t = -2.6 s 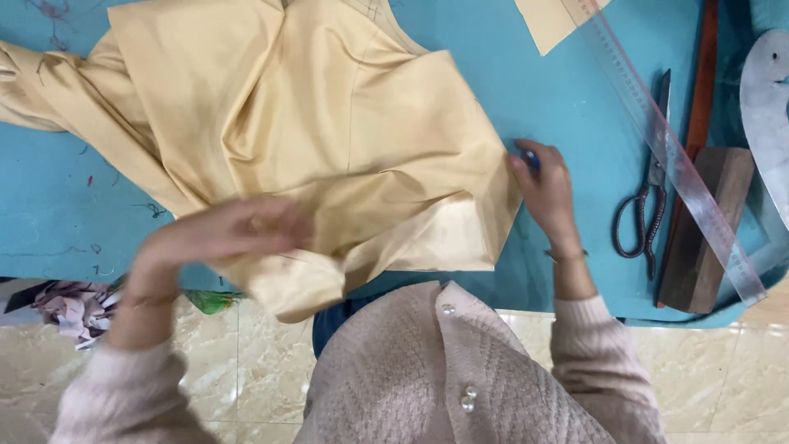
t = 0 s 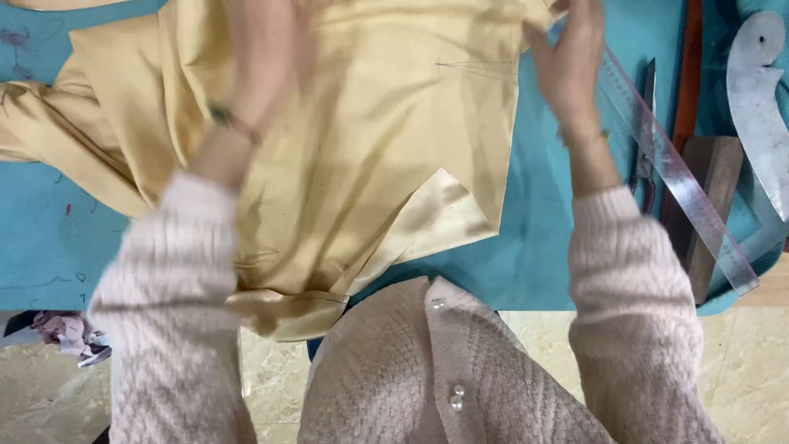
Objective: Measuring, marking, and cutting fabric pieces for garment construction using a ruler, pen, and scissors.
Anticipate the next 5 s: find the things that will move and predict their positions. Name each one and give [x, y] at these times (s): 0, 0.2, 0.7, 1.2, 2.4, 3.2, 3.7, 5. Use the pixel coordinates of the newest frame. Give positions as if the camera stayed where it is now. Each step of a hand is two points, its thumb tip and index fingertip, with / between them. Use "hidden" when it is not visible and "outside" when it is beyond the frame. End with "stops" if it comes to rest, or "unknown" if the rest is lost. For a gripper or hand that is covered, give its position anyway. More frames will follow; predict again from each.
yellow satin garment fabric: [333, 148] [310, 150] [326, 164] [357, 171] [379, 223] stops
clear ruler with red markings: [672, 166] [672, 166] [672, 166] [672, 166] [695, 257] [398, 286] [390, 284] [388, 289]
blue pen: hidden [492, 164] [523, 282] [561, 328] [731, 264] [660, 280] [607, 254] [524, 252]
left hand: outside/[294, 9] [414, 213]/[398, 176] [467, 297]/[472, 291] [496, 347]/[498, 338] [476, 313]/[479, 304] [421, 284]/[427, 266] [422, 281]/[421, 268] [419, 277]/[425, 266]
right hand: [530, 22]/outside [460, 172]/[464, 140] [512, 279]/[509, 267] [549, 306]/[554, 299] [680, 245]/[716, 237] [669, 271]/[642, 243] [621, 254]/[604, 249] [520, 250]/[514, 251]

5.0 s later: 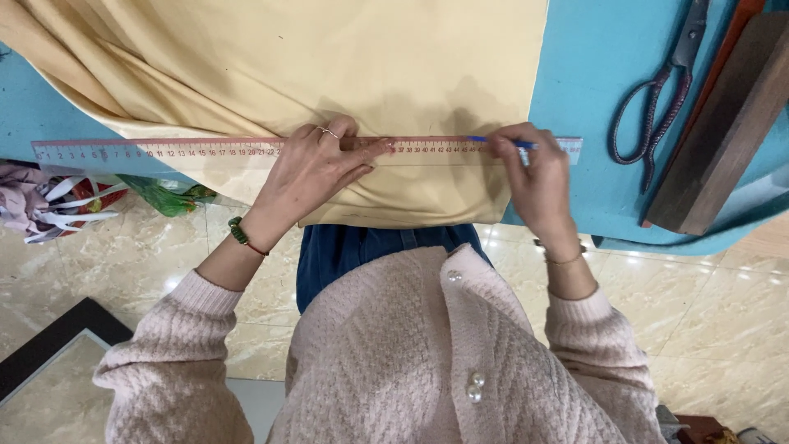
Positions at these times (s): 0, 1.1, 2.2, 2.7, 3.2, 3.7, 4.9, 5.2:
clear ruler with red markings: [308, 152] [344, 142] [350, 128] [348, 131] [342, 135] [342, 133] [344, 132] [314, 140]
blue pen: [504, 142] [610, 162] [565, 191] [559, 193] [553, 192] [501, 177] [595, 167] [606, 177]
left hand: [370, 163]/[380, 150] [370, 144]/[390, 126] [372, 142]/[377, 132] [368, 142]/[382, 127] [366, 143]/[383, 124] [365, 144]/[380, 126] [370, 143]/[374, 133] [355, 158]/[358, 154]
right hand: [499, 139]/[491, 140] [625, 157]/[606, 158] [577, 186]/[558, 186] [568, 187]/[551, 188] [565, 187]/[547, 187] [504, 179]/[492, 173] [604, 169]/[588, 156] [615, 181]/[598, 169]

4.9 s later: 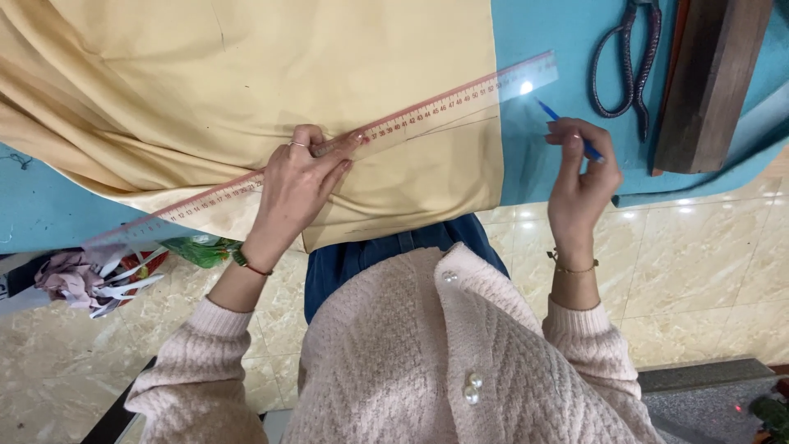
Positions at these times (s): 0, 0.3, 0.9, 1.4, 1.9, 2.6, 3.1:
clear ruler with red markings: [323, 158] [296, 171] [269, 175] [272, 176] [269, 180] [268, 178] [286, 178]
blue pen: [570, 131] [585, 137] [562, 141] [572, 144] [460, 145] [525, 135] [529, 150]
left hand: [351, 162]/[353, 151] [340, 179]/[342, 174] [337, 176]/[348, 162] [336, 176]/[348, 159] [337, 175]/[350, 160] [338, 175]/[349, 159] [347, 188]/[350, 178]
right hand: [579, 130]/[560, 121] [594, 139]/[576, 131] [572, 142]/[556, 134] [588, 143]/[566, 137] [465, 142]/[452, 143] [528, 128]/[513, 131] [528, 151]/[522, 152]

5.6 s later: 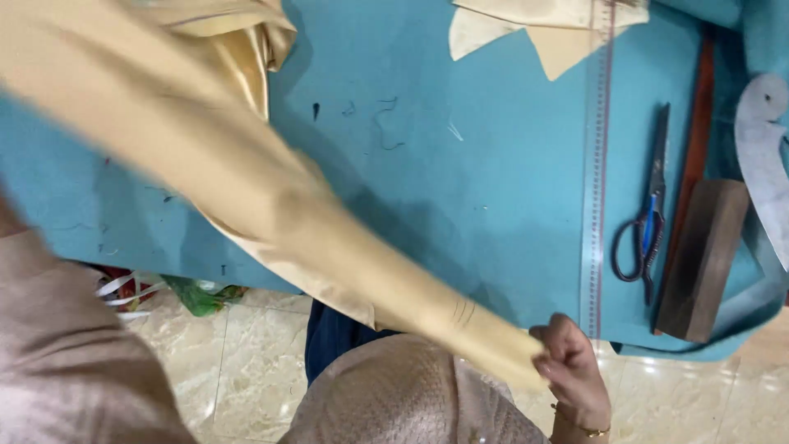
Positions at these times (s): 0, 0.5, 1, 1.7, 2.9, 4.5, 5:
yellow satin garment fabric: [234, 160] [325, 158] [323, 164] [312, 187] [295, 169] stops
clear ruler with red markings: [598, 160] [598, 160] [598, 160] [598, 160] [487, 177] [486, 163] [488, 163]
right hand: [538, 354]/[557, 355] [514, 278]/[533, 270] [550, 284]/[567, 276] [624, 269]/[646, 257] [528, 313]/[548, 290] stops

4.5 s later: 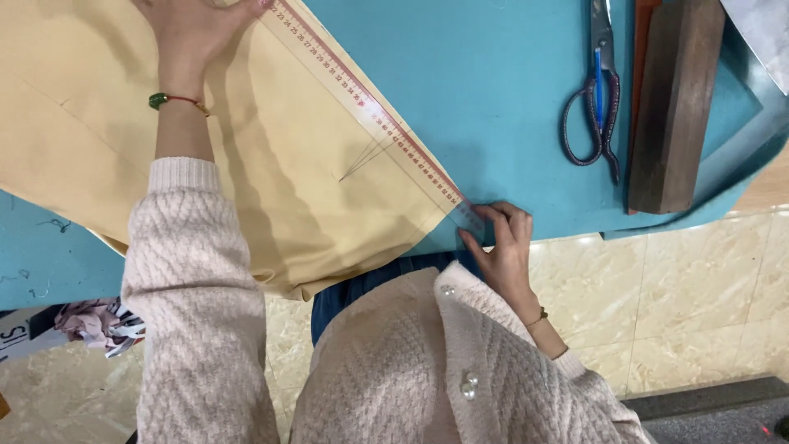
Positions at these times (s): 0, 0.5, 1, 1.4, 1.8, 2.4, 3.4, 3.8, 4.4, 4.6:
clear ruler with red markings: [339, 80] [341, 79] [346, 80] [325, 51] [319, 53] [314, 51] [324, 70] [338, 78] [343, 87] [340, 87]
blue pen: [599, 89] [599, 89] [601, 71] [593, 38] outside hidden [420, 103] [410, 113] [481, 201] [472, 204]
right hand: [462, 227]/[479, 207] [465, 228]/[479, 206] [595, 93]/[609, 69] [581, 41]/[592, 42] outside outside [411, 103]/[398, 100] [403, 119]/[392, 110] [482, 203]/[473, 197] [454, 223]/[471, 194]

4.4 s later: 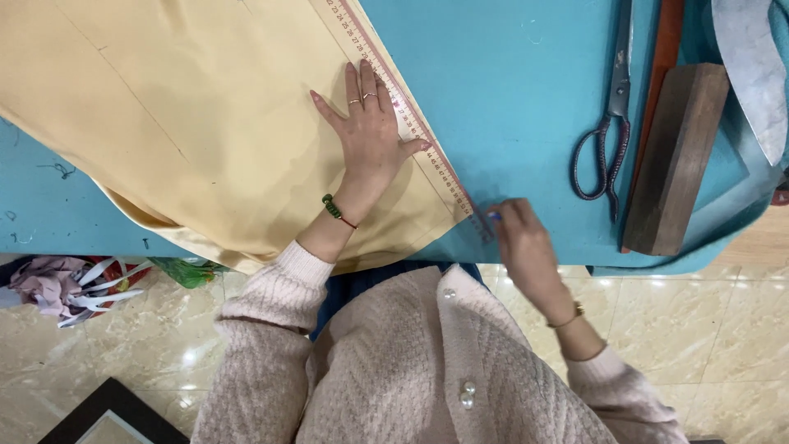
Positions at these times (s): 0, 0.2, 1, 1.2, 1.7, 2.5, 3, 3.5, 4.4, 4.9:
yellow satin garment fabric: [234, 123] [234, 123] [234, 123] [234, 123] [234, 123] [263, 159] stops
clear ruler with red markings: [382, 86] [382, 85] [542, 63] stops
blue pen: [494, 216] [484, 218] [594, 146] [604, 139] [637, 115] stops
large black tailor's scissors: [614, 113] [614, 113] [614, 113] [614, 113] [614, 106] [638, 125] [503, 224] [488, 215] [489, 213] [470, 189]
left hand: [431, 144]/[373, 76] [431, 144]/[380, 84] [457, 233]/[453, 220] [452, 228]/[452, 220] [458, 226]/[452, 220] [448, 208]/[445, 217] [456, 220]/[454, 219] stops
right hand: [496, 218]/[488, 211] [464, 234]/[484, 208] [578, 148]/[597, 134] [628, 127]/[650, 109] [605, 166]/[615, 153] [614, 179]/[637, 149] [527, 258]/[497, 233] [499, 248]/[484, 217] [501, 243]/[481, 220] [470, 217]/[459, 197]

